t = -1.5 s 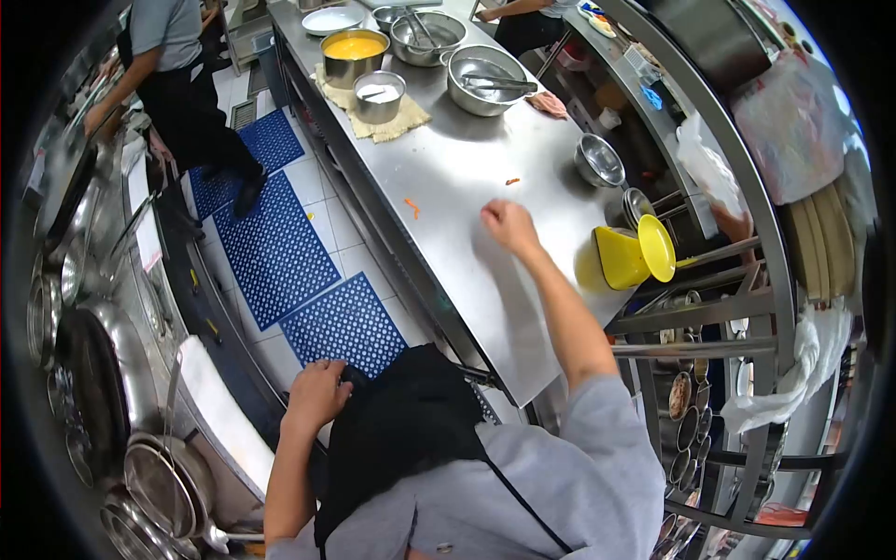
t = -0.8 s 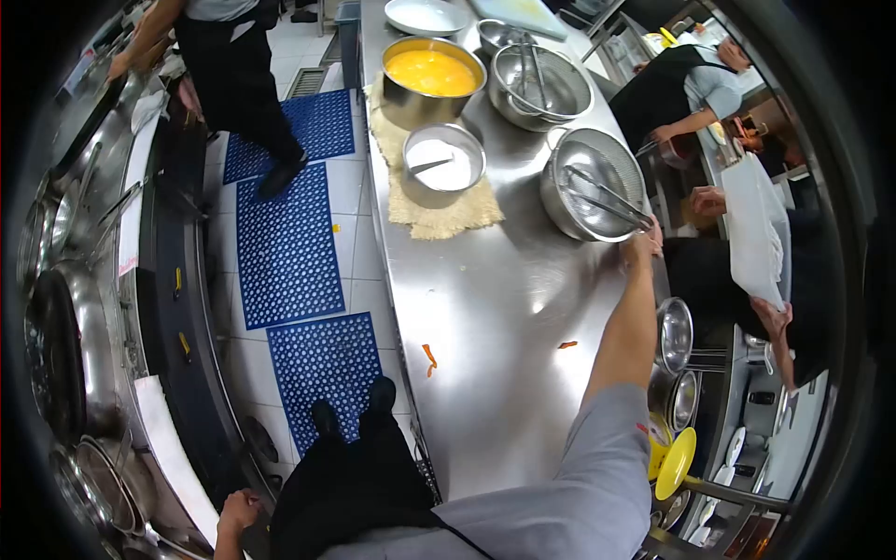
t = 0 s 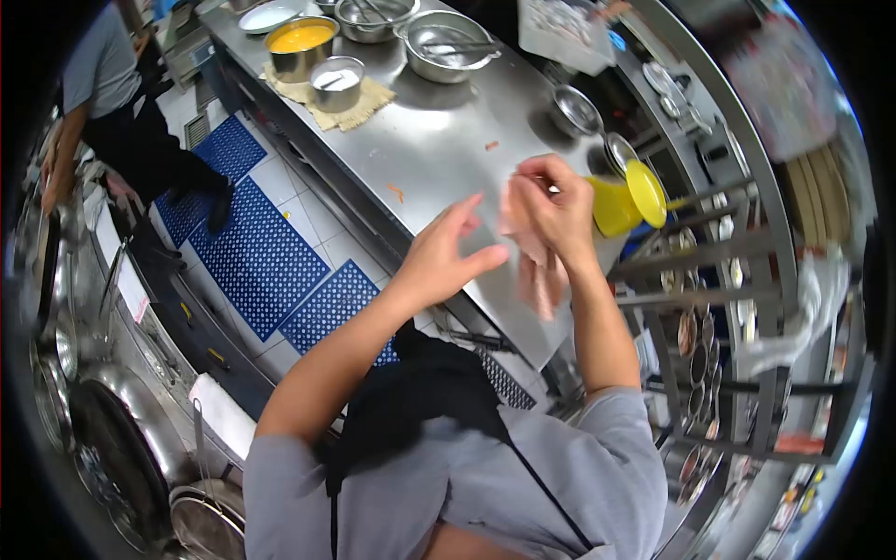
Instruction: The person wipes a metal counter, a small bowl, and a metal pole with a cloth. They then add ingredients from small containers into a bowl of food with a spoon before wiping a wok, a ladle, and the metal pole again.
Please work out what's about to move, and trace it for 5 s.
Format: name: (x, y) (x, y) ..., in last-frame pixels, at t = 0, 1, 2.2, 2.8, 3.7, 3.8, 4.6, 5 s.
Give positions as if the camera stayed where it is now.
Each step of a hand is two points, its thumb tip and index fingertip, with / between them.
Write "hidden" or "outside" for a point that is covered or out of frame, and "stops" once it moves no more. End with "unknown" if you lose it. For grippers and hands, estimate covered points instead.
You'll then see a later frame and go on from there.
pink cloth: (533, 245) (546, 217) (493, 173) (443, 200) (406, 242) (453, 208) (382, 187) (371, 219)
left hand: (494, 245)/(477, 207) (525, 233)/(529, 223) (375, 389)/(373, 380) (386, 397)/(382, 387) (364, 425)/(360, 415) (359, 423)/(356, 414) (357, 431)/(351, 424) (345, 425)/(339, 417)
right hand: (525, 178)/(525, 170) (495, 212)/(504, 194) (487, 158)/(483, 152) (395, 190)/(392, 189) (386, 184)/(390, 189) (456, 163)/(470, 161) (378, 195)/(380, 165) (368, 184)/(343, 190)

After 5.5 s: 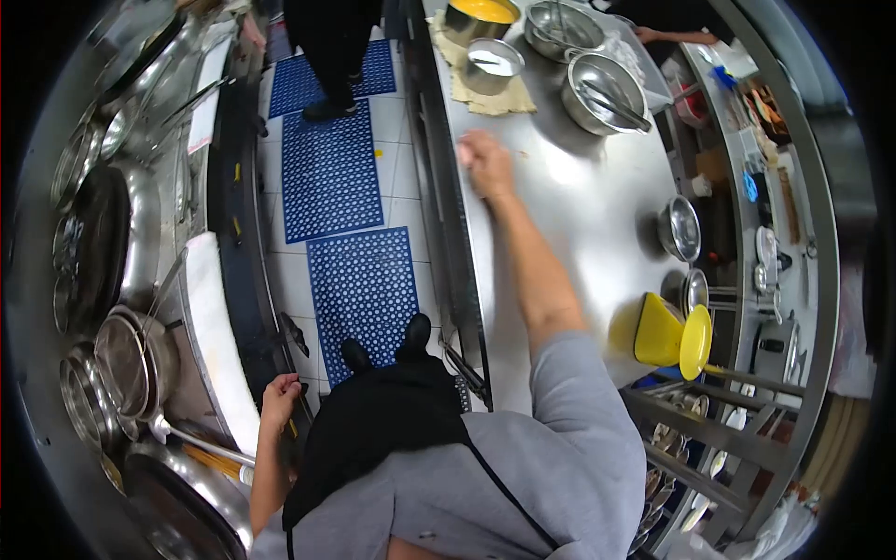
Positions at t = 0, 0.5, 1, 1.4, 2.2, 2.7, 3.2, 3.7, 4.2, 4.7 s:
pink cloth: (469, 157) (516, 193) (486, 171) (529, 232) (497, 173) (484, 271) (462, 143) (307, 384) (124, 471) (133, 419)
left hand: (297, 386)/(297, 378) (291, 380)/(290, 371) (300, 378)/(300, 369) (313, 354)/(313, 344) (322, 370)/(323, 363) (301, 361)/(300, 354) (306, 438)/(299, 429) (313, 480)/(295, 471) (294, 521)/(278, 507) (327, 559)/(324, 554)
right hand: (470, 150)/(465, 142) (527, 190)/(529, 170) (489, 164)/(483, 165) (557, 225)/(558, 203) (475, 176)/(482, 157) (475, 291)/(469, 252) (430, 159)/(432, 145) (279, 376)/(282, 369) (117, 474)/(112, 456) (131, 423)/(129, 419)

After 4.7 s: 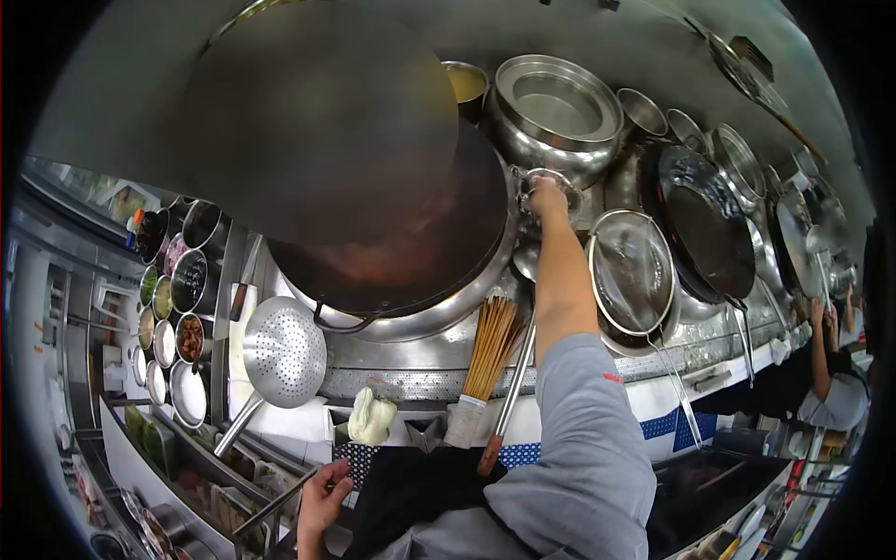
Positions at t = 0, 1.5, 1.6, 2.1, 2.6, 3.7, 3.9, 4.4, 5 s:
pink cloth: (536, 197) (547, 192) (546, 187) (537, 198) (547, 176) (555, 179) (545, 194) (550, 190) (553, 191)
left hand: (349, 481)/(344, 464) (338, 456)/(337, 434) (338, 456)/(337, 433) (343, 466)/(338, 443) (344, 458)/(343, 435) (336, 450)/(335, 426) (335, 460)/(332, 437) (335, 456)/(333, 434) (330, 448)/(328, 423)
right hand: (534, 194)/(535, 187) (568, 142)/(574, 141) (576, 131)/(571, 136) (542, 174)/(549, 175) (573, 136)/(574, 137) (570, 127)/(572, 142) (544, 169)/(556, 170) (545, 177)/(559, 169) (565, 175)/(570, 169)

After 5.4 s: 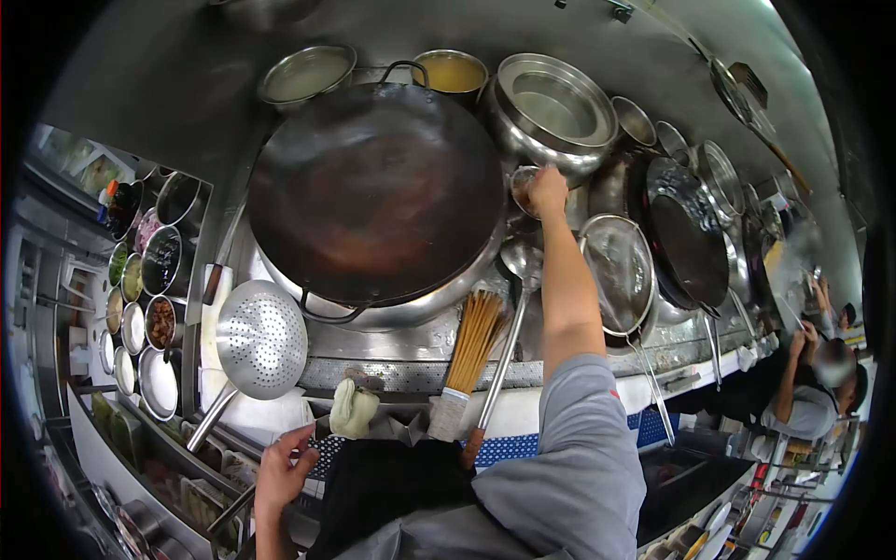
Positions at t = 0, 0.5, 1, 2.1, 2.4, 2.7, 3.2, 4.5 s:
pink cloth: (528, 193) (548, 187) (512, 314) (478, 349) (435, 355) (435, 347) (384, 384) (348, 399)
small steel cup: (529, 192) (529, 192) (529, 192) (529, 192) (529, 192) (529, 192) (533, 197) (563, 99)
left hand: (315, 455)/(310, 430) (357, 423)/(363, 398) (503, 316)/(508, 300) (489, 394)/(495, 404) (482, 409)/(484, 402) (486, 389)/(500, 380) (379, 370)/(384, 374) (323, 404)/(328, 365)
right hand: (536, 178)/(542, 172) (588, 163)/(578, 161) (550, 313)/(534, 308) (482, 305)/(466, 332) (416, 350)/(438, 355) (422, 336)/(438, 334) (524, 236)/(527, 236) (599, 110)/(578, 118)

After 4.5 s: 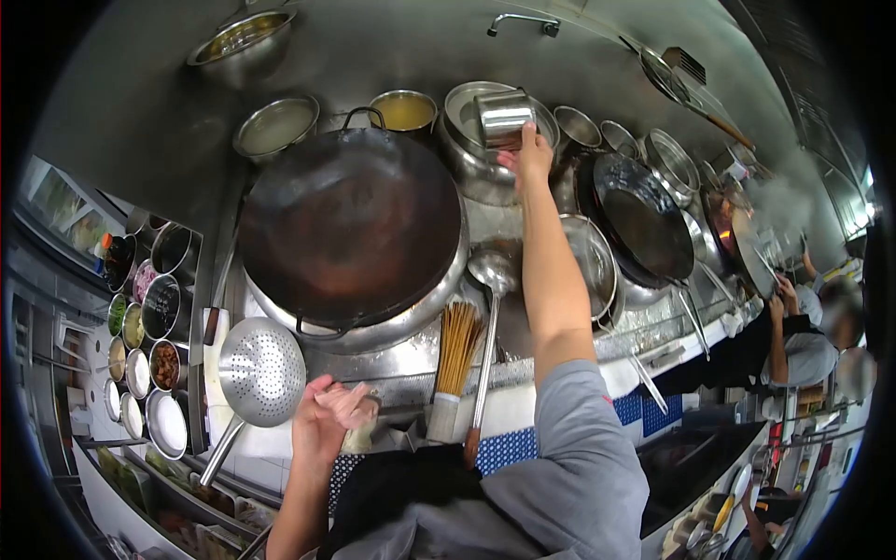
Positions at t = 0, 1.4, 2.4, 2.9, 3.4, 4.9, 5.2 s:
pink cloth: (347, 406) (345, 416) (364, 432) (439, 482) (469, 538) outside outside
small steel cup: (504, 119) (500, 121) (492, 212) stops
left hand: (325, 413)/(326, 378) (319, 425)/(323, 390) (342, 425)/(340, 415) (438, 478)/(449, 458) (474, 548)/(495, 531) (503, 542)/(508, 536) (549, 559)/(557, 557)
right hand: (531, 123)/(516, 134) (504, 120)/(517, 118) (482, 241)/(484, 241) (488, 466)/(484, 464) (488, 542)/(494, 534) outside outside

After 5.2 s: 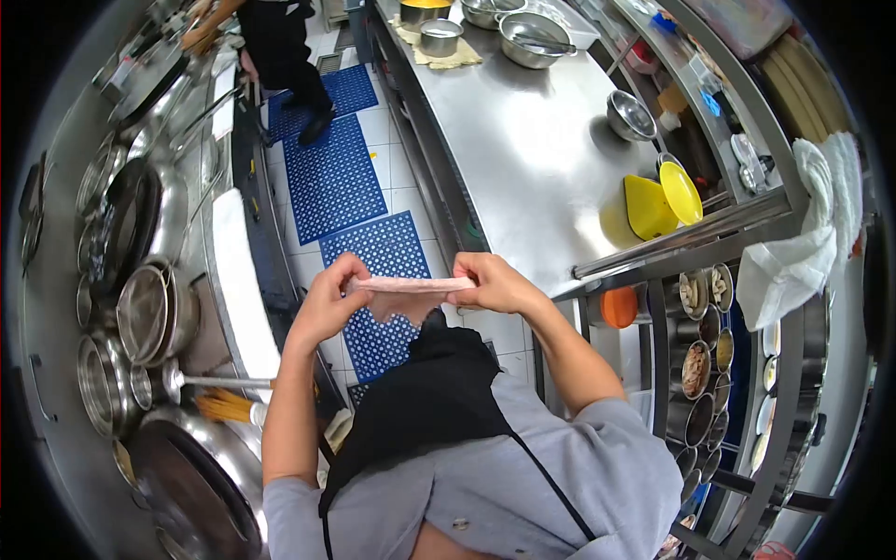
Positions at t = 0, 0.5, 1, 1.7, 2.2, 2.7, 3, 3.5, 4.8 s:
pink cloth: (409, 294) (506, 192) (500, 163) (487, 90) (558, 139) (575, 205) (589, 208) (583, 212) (498, 179)
left hand: (367, 295)/(364, 284) (471, 142)/(479, 126) (493, 170)/(505, 146) (490, 87)/(495, 70) (565, 135)/(575, 121) (574, 209)/(590, 199) (587, 199)/(600, 194) (582, 209)/(593, 200) (460, 186)/(487, 164)
right hand: (457, 299)/(463, 286) (549, 182)/(560, 178) (493, 174)/(528, 168) (491, 92)/(501, 78) (563, 147)/(581, 143) (573, 223)/(600, 235) (598, 209)/(621, 228) (585, 222)/(610, 226) (468, 202)/(503, 173)

